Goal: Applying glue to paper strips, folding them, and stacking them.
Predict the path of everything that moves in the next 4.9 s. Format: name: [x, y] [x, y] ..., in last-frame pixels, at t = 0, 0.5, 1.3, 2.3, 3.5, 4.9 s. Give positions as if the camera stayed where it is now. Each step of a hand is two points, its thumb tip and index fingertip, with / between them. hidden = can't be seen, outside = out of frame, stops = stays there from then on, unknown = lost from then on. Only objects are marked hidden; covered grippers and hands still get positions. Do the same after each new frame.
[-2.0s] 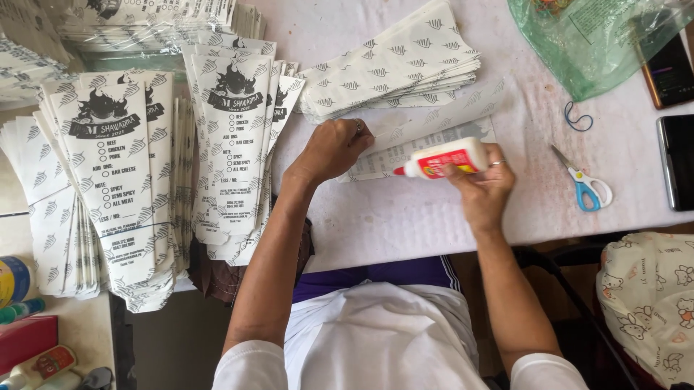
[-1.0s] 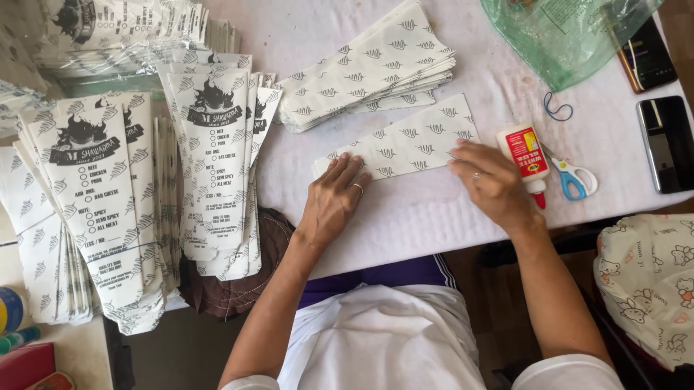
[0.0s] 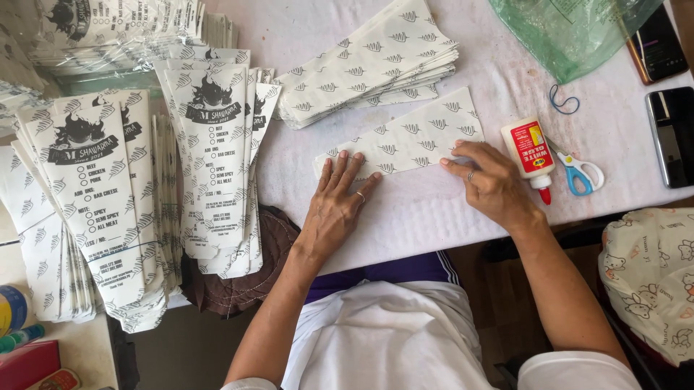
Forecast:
white glue bottle with red cap: [530, 153] [530, 153] [530, 153] [530, 153] [469, 148] [370, 158]
printed tapered paper sleeve: [404, 140] [404, 141] [410, 139] [214, 159] stops
printed tapered paper sleeve: [371, 62] [371, 62] [371, 62] [400, 134] [409, 133] [416, 120]
left hand: [367, 192]/[380, 175] [380, 159]/[376, 138] [408, 205]/[386, 146] [200, 186]/[203, 165] [348, 148]/[350, 151] [346, 141]/[346, 140]
right hand: [463, 163]/[443, 165] [428, 152]/[418, 116] [445, 187]/[484, 144] [418, 150]/[411, 140] [459, 153]/[487, 135] [363, 166]/[381, 144]

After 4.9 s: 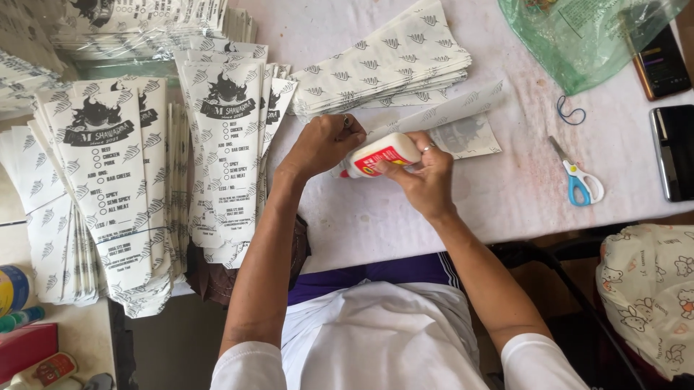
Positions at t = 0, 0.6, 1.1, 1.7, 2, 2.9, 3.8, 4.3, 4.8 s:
white glue bottle with red cap: [383, 156] [548, 152] [551, 154] [551, 154] [551, 154] [551, 154] [551, 154] [551, 154] [545, 149]
printed tapered paper sleeve: [428, 122] [419, 136] [417, 136] [417, 138] [416, 136] [418, 140] [395, 167] [258, 159] [222, 153]
printed tapered paper sleeve: [386, 58] [386, 58] [386, 58] [386, 58] [386, 58] [386, 58] [386, 58] [390, 70] [417, 133]
left hand: [359, 139]/[359, 138] [370, 169]/[372, 172] [370, 173]/[371, 171] [367, 184]/[371, 172] [375, 172]/[370, 171] [381, 169]/[383, 131] [438, 255]/[406, 178] [235, 163]/[223, 151] [356, 160]/[354, 143]
right hand: [375, 164]/[394, 144] [549, 141]/[580, 110] [465, 153]/[460, 155] [464, 159]/[468, 157] [476, 155]/[482, 152] [459, 131]/[458, 107] [450, 104]/[459, 78] [421, 89]/[416, 87] [538, 155]/[563, 126]

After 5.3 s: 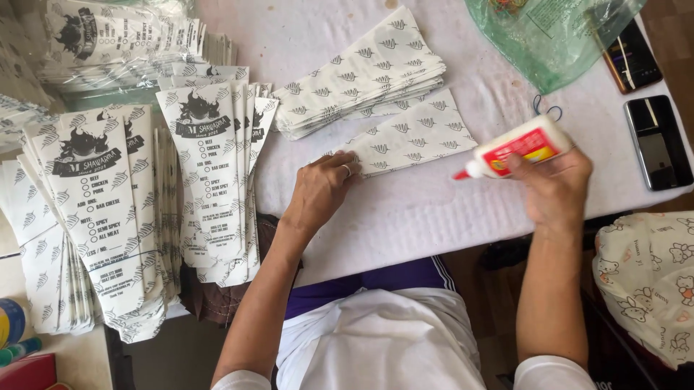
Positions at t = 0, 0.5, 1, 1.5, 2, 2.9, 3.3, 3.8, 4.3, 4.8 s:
white glue bottle with red cap: [516, 151] [459, 149] [529, 136] [418, 154] [431, 149] [516, 157] stops
printed tapered paper sleeve: [401, 141] [397, 138] [402, 139] [398, 135] [393, 140] [395, 144] [390, 145] [380, 238] [215, 176] [213, 174]
printed tapered paper sleeve: [363, 70] [363, 70] [363, 70] [363, 70] [363, 70] [363, 70] [363, 70] [358, 78] [395, 145] [399, 142]
left hand: [356, 173]/[353, 172] [343, 158]/[342, 157] [343, 158]/[343, 158] [339, 151]/[340, 152] [355, 163]/[352, 158] [338, 213]/[335, 181] [412, 222]/[389, 158] [353, 250]/[366, 233] [196, 196]/[196, 162] [357, 178]/[357, 163]
right hand: [509, 158]/[527, 134] [447, 160]/[473, 141] [519, 140]/[551, 126] [409, 163]/[432, 144] [435, 151]/[453, 135] [445, 181]/[469, 146] [435, 125]/[445, 106] [387, 97]/[371, 89] [478, 146]/[472, 141] [504, 157]/[516, 153]

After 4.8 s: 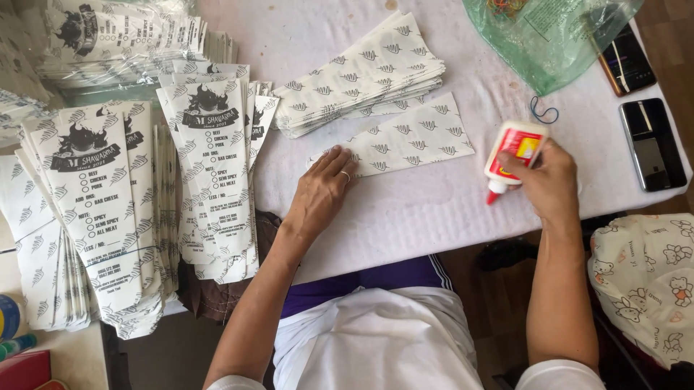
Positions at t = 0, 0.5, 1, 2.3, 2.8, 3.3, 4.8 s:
white glue bottle with red cap: [513, 157] [435, 152] [540, 138] [500, 162] stops
left hand: [355, 177]/[355, 162] [336, 156]/[338, 154] [336, 155]/[338, 152] [347, 171]/[345, 159] [358, 172]/[359, 154] [358, 171]/[360, 153] [362, 184]/[390, 159]
right hand: [500, 157]/[512, 153] [419, 162]/[443, 144] [526, 139]/[563, 126] [492, 157]/[515, 149] [419, 174]/[412, 150] [420, 174]/[413, 149] [405, 168]/[382, 151]

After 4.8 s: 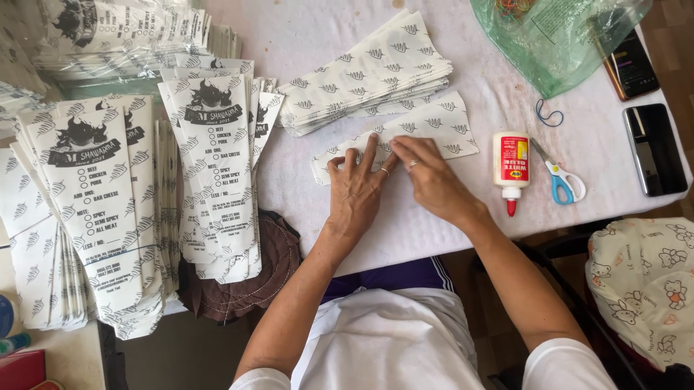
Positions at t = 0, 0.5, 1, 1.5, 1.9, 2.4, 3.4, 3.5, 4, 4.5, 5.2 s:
white glue bottle with red cap: [512, 166] [512, 166] [512, 166] [512, 166] [512, 166] [512, 166] [505, 164] [508, 163] [454, 147] [529, 135] [498, 138]
printed tapered paper sleeve: [401, 138] [402, 137] [390, 144] [384, 144] [390, 142] [413, 221] [206, 164] stops
printed tapered paper sleeve: [369, 70] [369, 70] [369, 70] [369, 70] [369, 70] [362, 71] [409, 134] stops
left hand: [367, 180]/[395, 155] [370, 176]/[396, 155] [414, 143]/[411, 132] [301, 184]/[297, 162] [410, 219]/[379, 152] [359, 267]/[386, 248] [360, 174]/[360, 156] [360, 172]/[359, 159] [351, 158]/[348, 151] [343, 148]/[344, 152] [346, 147]/[344, 152]
right hand: [410, 164]/[388, 147] [475, 118]/[468, 86] [420, 141]/[425, 104] [398, 158]/[424, 102] [460, 141]/[456, 96] [379, 96]/[368, 67] [496, 150]/[515, 153] [506, 148]/[513, 144] [455, 150]/[482, 131] [530, 134]/[561, 128] [499, 138]/[528, 125]

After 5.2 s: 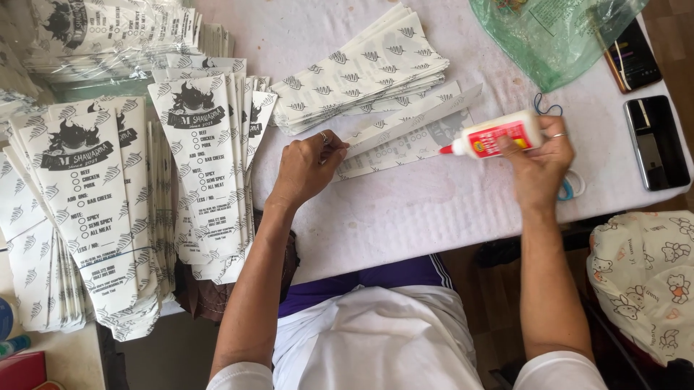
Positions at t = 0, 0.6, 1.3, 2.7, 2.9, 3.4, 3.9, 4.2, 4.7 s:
white glue bottle with red cap: [496, 138] [373, 157] [527, 158] stops
printed tapered paper sleeve: [401, 132] [404, 119] [401, 135] [397, 137] [404, 133] [390, 139] [393, 142] [398, 198] [215, 163]
printed tapered paper sleeve: [364, 69] [364, 69] [364, 69] [364, 69] [364, 69] [364, 69] [364, 69] [364, 69] [368, 87]
left hand: [342, 150]/[340, 154] [336, 154]/[337, 152] [351, 179]/[354, 174] [349, 176]/[341, 147] [349, 175]/[340, 146] [327, 187]/[329, 153] [420, 214]/[396, 157] [394, 269]/[389, 219] [201, 187]/[193, 178]
right hand: [498, 137]/[527, 124] [378, 158]/[398, 138] [453, 146]/[446, 145] [442, 136]/[426, 118] [391, 145]/[377, 130] [419, 135]/[437, 96] [448, 136]/[452, 95] [456, 95]/[446, 72] [411, 97]/[390, 97]

